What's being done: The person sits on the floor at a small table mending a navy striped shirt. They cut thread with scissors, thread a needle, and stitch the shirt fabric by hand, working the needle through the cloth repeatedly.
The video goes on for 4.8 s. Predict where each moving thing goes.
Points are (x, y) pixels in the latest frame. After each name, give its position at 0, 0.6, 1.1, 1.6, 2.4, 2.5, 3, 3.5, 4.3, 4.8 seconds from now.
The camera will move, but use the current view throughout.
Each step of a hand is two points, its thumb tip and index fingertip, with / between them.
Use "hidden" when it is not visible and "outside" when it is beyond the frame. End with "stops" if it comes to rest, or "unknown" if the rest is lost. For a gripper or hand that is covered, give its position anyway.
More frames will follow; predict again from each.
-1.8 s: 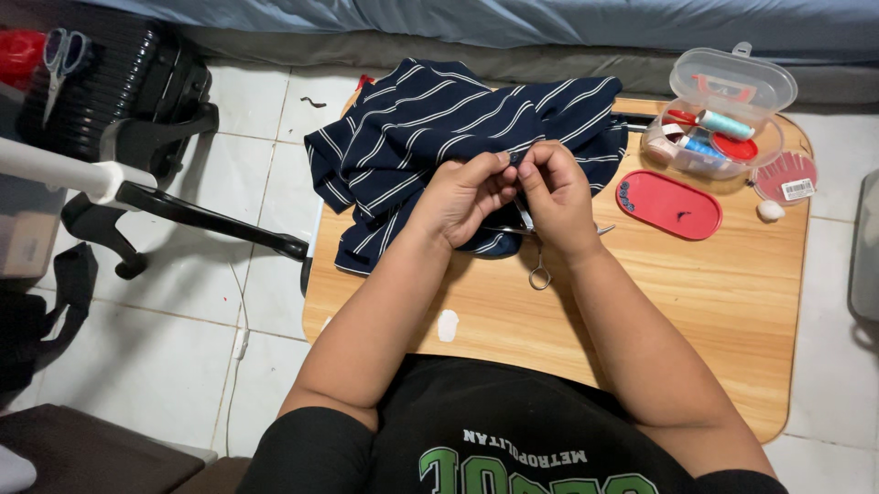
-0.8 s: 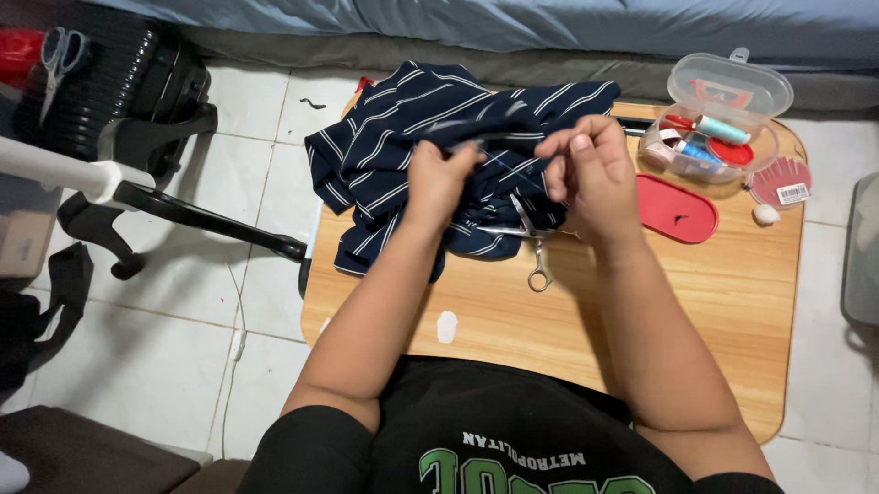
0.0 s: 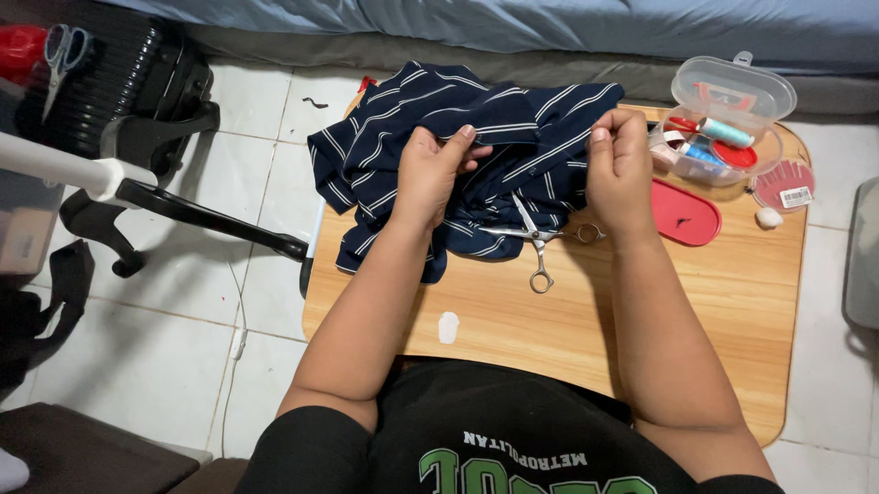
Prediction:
sewing needle with blue thread: (593, 129) (515, 161) (528, 157) (523, 160) (540, 150) (533, 152) (518, 159) (515, 158) (518, 167) (500, 169)
left hand: (470, 124)/(460, 134) (503, 152)/(491, 144) (503, 155)/(502, 155) (502, 156)/(494, 160) (499, 151)/(491, 145) (500, 151)/(492, 145) (504, 153)/(494, 147) (505, 154)/(496, 145) (512, 177)/(501, 178) (486, 148)/(483, 151)
right hand: (599, 130)/(600, 128) (521, 165)/(524, 158) (541, 155)/(534, 157) (531, 154)/(525, 158) (551, 152)/(536, 135) (547, 154)/(530, 145) (530, 164)/(531, 158) (526, 165)/(522, 156) (522, 167)/(526, 159) (512, 198)/(504, 183)

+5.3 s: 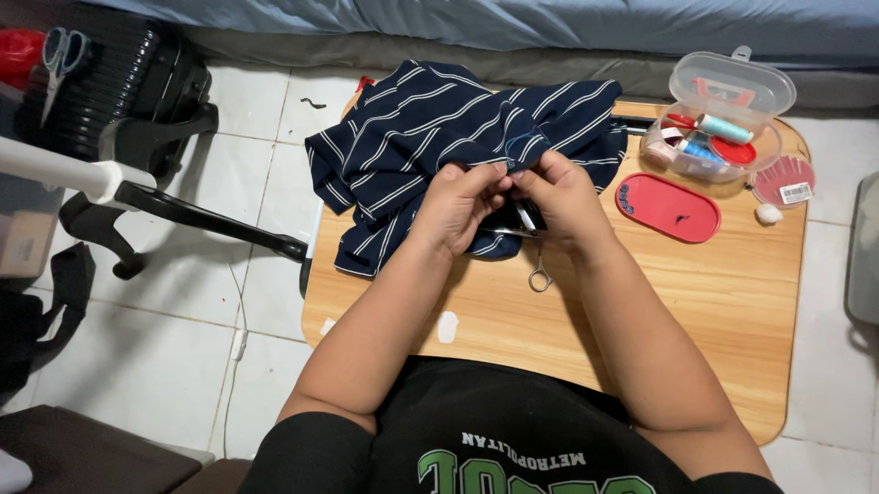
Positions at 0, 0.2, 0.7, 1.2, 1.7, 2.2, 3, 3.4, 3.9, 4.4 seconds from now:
sewing needle with blue thread: (510, 170) (511, 170) (549, 146) (599, 131) (557, 148) (557, 148) (547, 151) (567, 148) (519, 176) (503, 179)
left hand: (499, 165)/(506, 172) (501, 167)/(505, 174) (488, 159)/(494, 167) (482, 157)/(483, 164) (476, 148)/(469, 156) (480, 148)/(482, 156) (492, 157)/(491, 156) (494, 160)/(497, 159) (485, 149)/(490, 153) (486, 152)/(482, 152)
right hand: (516, 173)/(510, 163) (517, 172)/(509, 164) (558, 149)/(554, 150) (611, 133)/(606, 140) (566, 140)/(567, 144) (559, 148)/(563, 135) (546, 151)/(551, 134) (573, 146)/(576, 134) (531, 176)/(534, 134) (512, 180)/(508, 170)

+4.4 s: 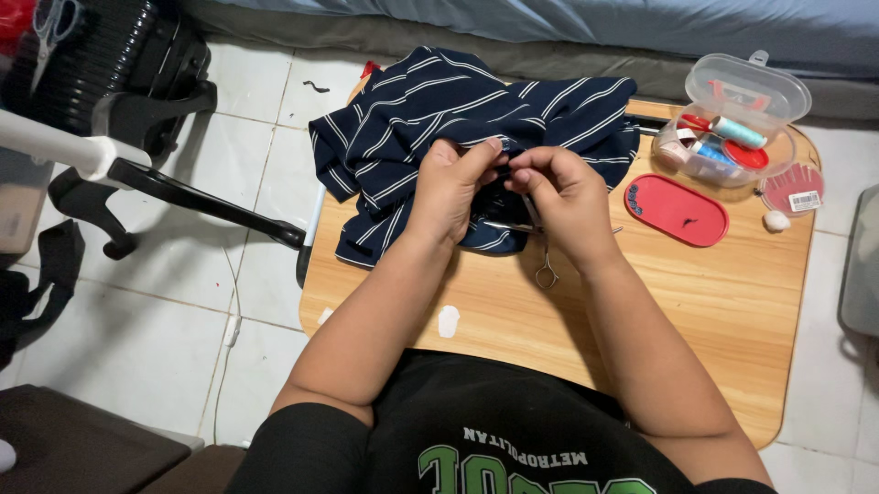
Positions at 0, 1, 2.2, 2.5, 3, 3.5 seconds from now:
left hand: (495, 141)/(491, 140) (501, 144)/(498, 148) (510, 150)/(517, 154) (508, 150)/(514, 159) stops

